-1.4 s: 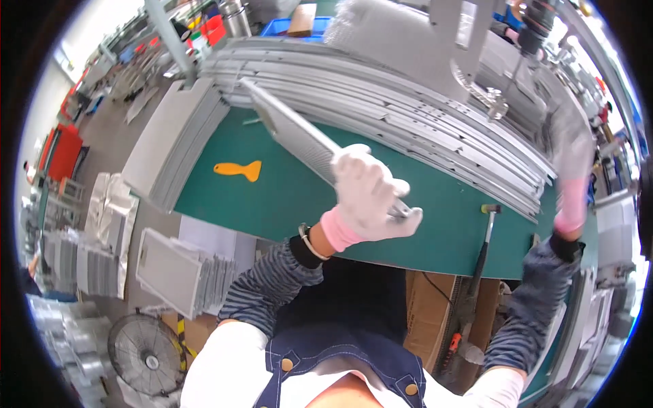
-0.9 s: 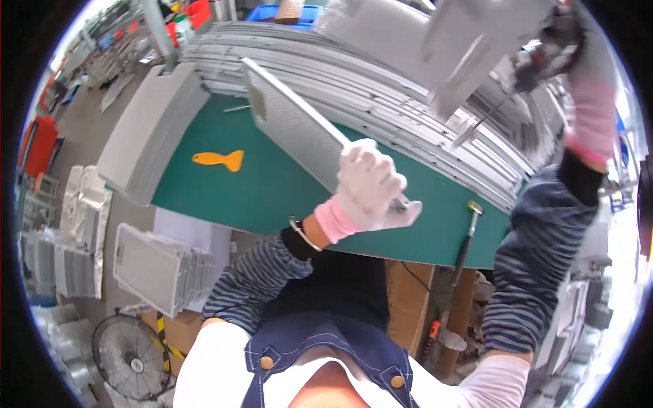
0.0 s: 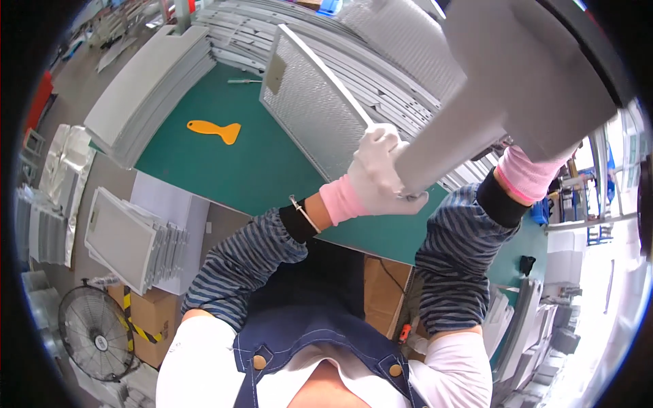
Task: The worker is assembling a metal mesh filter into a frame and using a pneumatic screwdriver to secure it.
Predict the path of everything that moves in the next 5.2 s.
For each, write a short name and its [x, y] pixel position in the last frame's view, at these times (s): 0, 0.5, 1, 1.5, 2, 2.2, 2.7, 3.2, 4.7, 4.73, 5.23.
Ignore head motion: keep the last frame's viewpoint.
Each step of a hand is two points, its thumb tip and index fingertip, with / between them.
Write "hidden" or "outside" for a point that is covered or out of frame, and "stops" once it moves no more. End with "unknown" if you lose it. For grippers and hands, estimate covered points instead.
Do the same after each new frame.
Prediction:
framed metal mesh filter: [318, 107] [328, 118] [329, 115] [283, 214] [312, 210] [298, 189] [284, 195] [285, 184] [229, 144] [208, 154] [393, 136]
power screwdriver with gray guide bracket: [541, 97] [444, 101] [488, 140] [542, 41] stops
yellow plastic scraper: [215, 131] [215, 131] [215, 131] [215, 131] [215, 131] [211, 122] [341, 184] [351, 184] [188, 103] stops
left hand: [419, 191]/[421, 178] [419, 206]/[404, 192] [410, 214]/[400, 196] [189, 311]/[228, 318] [214, 126]/[214, 97] [209, 135]/[206, 121] [318, 196]/[333, 177] [345, 206]/[346, 183] [212, 137]/[247, 116] [210, 141]/[255, 117] [342, 130]/[363, 138]
right hand: [519, 74]/[540, 52] [314, 130]/[316, 95] [378, 87]/[386, 57] [564, 131]/[566, 106] [400, 258]/[398, 244] [333, 257]/[334, 239] [368, 189]/[366, 177] [360, 191]/[359, 180] [320, 184]/[310, 163] [324, 176]/[315, 160] [333, 218]/[326, 214]

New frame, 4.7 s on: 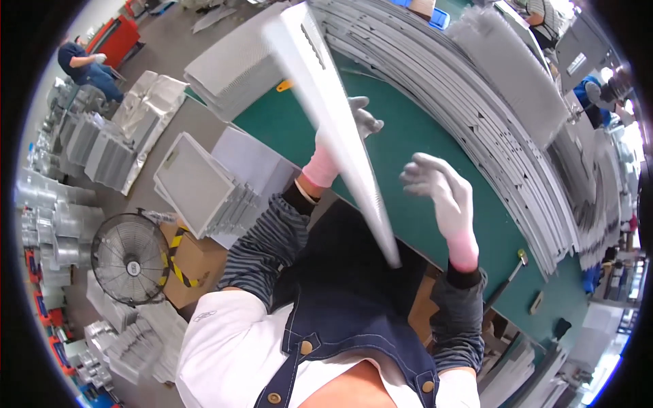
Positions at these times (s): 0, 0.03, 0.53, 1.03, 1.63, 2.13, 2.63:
framed metal mesh filter: [335, 122] [314, 126] [485, 152] [485, 167] [386, 185] [389, 191] [388, 191]
thin metal pick tool: [354, 72] [354, 72] [354, 72] [354, 72] [361, 83] [455, 209] hidden
left hand: [320, 112]/[356, 101] [319, 114]/[366, 103] [442, 136]/[458, 148] [445, 147]/[447, 142] [349, 88]/[347, 84] [438, 208]/[450, 209] [397, 137]/[418, 132]
right hand: [413, 180]/[408, 158] [418, 174]/[411, 157] [413, 218]/[407, 213] [444, 229]/[437, 214] [457, 221]/[464, 206] [448, 226]/[461, 212] [449, 229]/[460, 215]

